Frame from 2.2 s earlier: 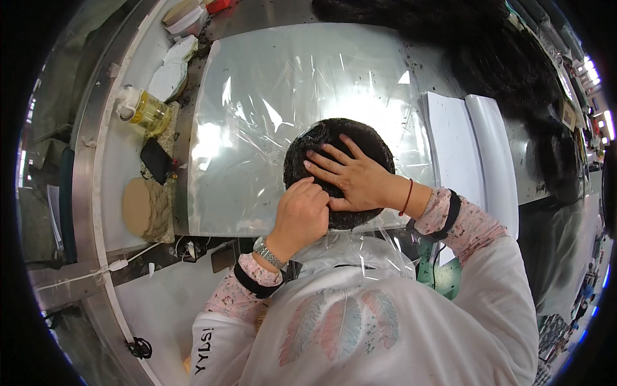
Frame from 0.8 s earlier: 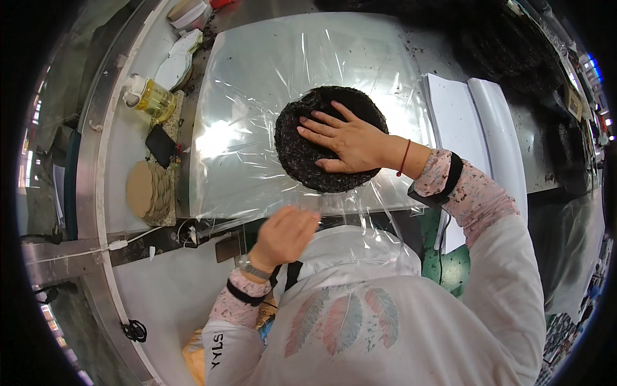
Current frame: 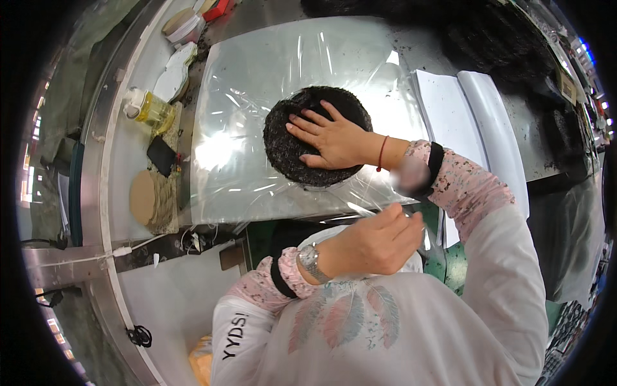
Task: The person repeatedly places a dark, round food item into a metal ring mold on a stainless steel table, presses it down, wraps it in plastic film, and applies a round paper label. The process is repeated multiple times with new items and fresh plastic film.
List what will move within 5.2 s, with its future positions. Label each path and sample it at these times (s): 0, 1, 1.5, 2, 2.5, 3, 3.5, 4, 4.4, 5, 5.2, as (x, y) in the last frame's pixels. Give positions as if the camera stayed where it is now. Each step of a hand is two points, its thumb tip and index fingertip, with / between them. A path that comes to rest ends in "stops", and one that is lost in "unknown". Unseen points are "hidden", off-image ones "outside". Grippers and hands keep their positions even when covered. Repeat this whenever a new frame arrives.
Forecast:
dark round seaweed cake: (318, 136) (347, 161) (344, 164) (346, 161) (340, 156) (343, 153) (343, 158) (344, 158) (345, 163) stops
clear plastic film sheet: (313, 145) (344, 136) (346, 141) (344, 137) (331, 136) (346, 154) (345, 163) (346, 165) (344, 166) stops
left hand: (407, 235)/(420, 220) (334, 181)/(330, 152) (333, 186)/(331, 165) (373, 198)/(346, 145) (333, 149)/(286, 117) (339, 157)/(330, 134) (340, 162)/(336, 136) (375, 193)/(342, 129) (369, 183)/(358, 155) (363, 178)/(354, 157) (363, 179)/(354, 158)
right hand: (304, 161)/(289, 127) (350, 191)/(339, 180) (371, 208)/(370, 160) (436, 130)/(429, 119) (348, 164)/(350, 140) (372, 131)/(347, 130) (341, 144)/(342, 130) (341, 133)/(334, 127) (420, 93)/(396, 90) (447, 177)/(441, 172) (463, 111)/(463, 101)

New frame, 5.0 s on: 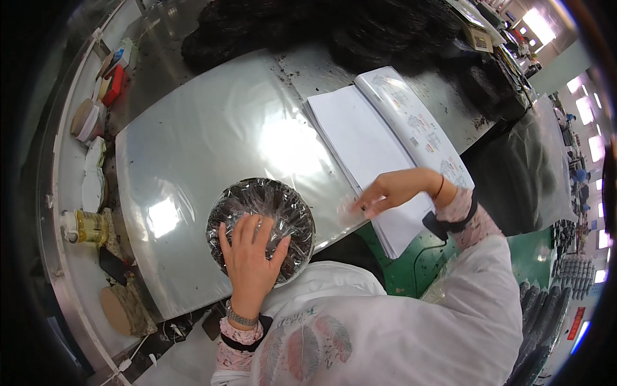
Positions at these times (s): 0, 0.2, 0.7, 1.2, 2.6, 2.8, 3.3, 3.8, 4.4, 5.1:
dark round seaweed cake: (261, 232) (261, 233) (261, 234) (261, 229) (260, 233) (262, 229) (263, 235) (278, 238) (276, 221) hidden
clear plastic film sheet: (261, 230) (260, 231) (260, 232) (260, 224) (260, 233) (262, 229) (263, 235) (278, 238) (276, 221) hidden
round white paper label: hidden hidden (422, 124) (264, 244) (260, 232) (261, 233) (262, 237) (275, 236) (277, 220) hidden
metal ring mold: hidden hidden hidden hidden (262, 234) (267, 228) (270, 232) (276, 242) (189, 292) (220, 226)
left hand: (284, 239)/(268, 223) (284, 240)/(269, 224) (286, 241)/(271, 224) (288, 250)/(278, 220) (198, 244)/(211, 229) (205, 216)/(215, 205) (209, 214)/(203, 201) (233, 222)/(226, 209) (134, 301)/(127, 291) (175, 252)/(171, 245)
right hand: (370, 199)/(364, 193) (370, 118)/(367, 106) (440, 78)/(440, 80) (310, 249)/(282, 234) (257, 270)/(233, 230) (252, 293)/(230, 237) (257, 268)/(232, 231) (263, 277)/(241, 234) (319, 163)/(313, 152) (179, 13)/outside

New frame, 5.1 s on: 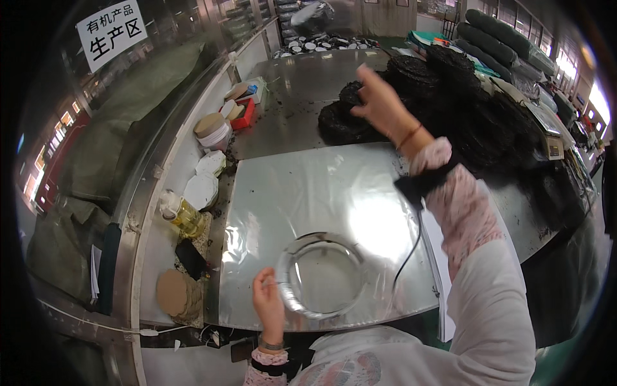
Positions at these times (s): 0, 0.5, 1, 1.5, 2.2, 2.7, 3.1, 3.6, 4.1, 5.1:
metal ring mold: (321, 275) (357, 259) (326, 268) (328, 235) stops
dark round seaweed cake: (413, 68) (413, 68) (413, 68) (413, 68) (449, 56) (472, 60) (448, 228) (443, 237) (438, 235) (435, 229)
dark round seaweed cake: hidden hidden hidden hidden (445, 68) (462, 76) (437, 238) (435, 240) (432, 240) (434, 235)
left hand: (272, 279)/(269, 272) (322, 313)/(318, 309) (328, 304)/(329, 294) (301, 327)/(292, 301) (279, 322)/(278, 305) (280, 318)/(275, 311) (187, 292)/(172, 280) (176, 301)/(170, 295) (175, 298)/(166, 291) (187, 285)/(182, 291)
right hand: (351, 99)/(352, 82) (382, 296)/(386, 287) (356, 306)/(354, 299) (396, 297)/(404, 266) (456, 75)/(456, 60) (478, 95)/(485, 78) (448, 262)/(453, 248) (443, 267)/(445, 233) (451, 261)/(446, 234) (477, 244)/(472, 216)

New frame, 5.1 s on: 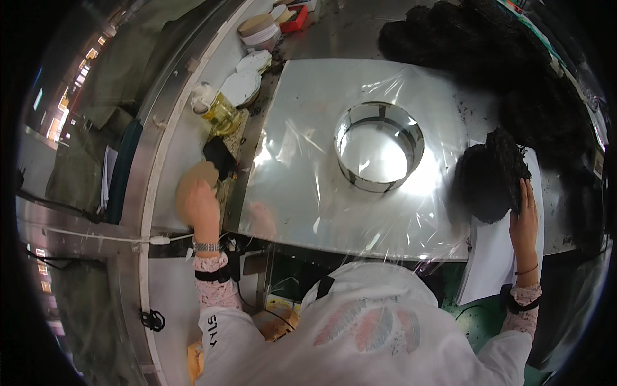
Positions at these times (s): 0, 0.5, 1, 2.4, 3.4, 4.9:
metal ring mold: (379, 147) (379, 147) (379, 147) (392, 187) (384, 195) (389, 187)
clear plastic film sheet: (362, 159) (362, 159) (362, 159) (383, 185) (374, 180) (390, 172)
dark round seaweed cake: (507, 169) (476, 118) (375, 137) (393, 189) (384, 197) (389, 186)
brown cardboard disc: (196, 189) (341, 109) hidden hidden hidden hidden
left hand: (211, 187)/(204, 194) (324, 159)/(333, 146) (361, 169)/(353, 145) (399, 206)/(401, 186) (297, 116)/(299, 97) (407, 236)/(412, 220)
right hand: (518, 211)/(524, 179) (501, 176)/(504, 135) (403, 187)/(388, 151) (378, 201)/(385, 163) (366, 214)/(364, 175) (470, 216)/(488, 182)

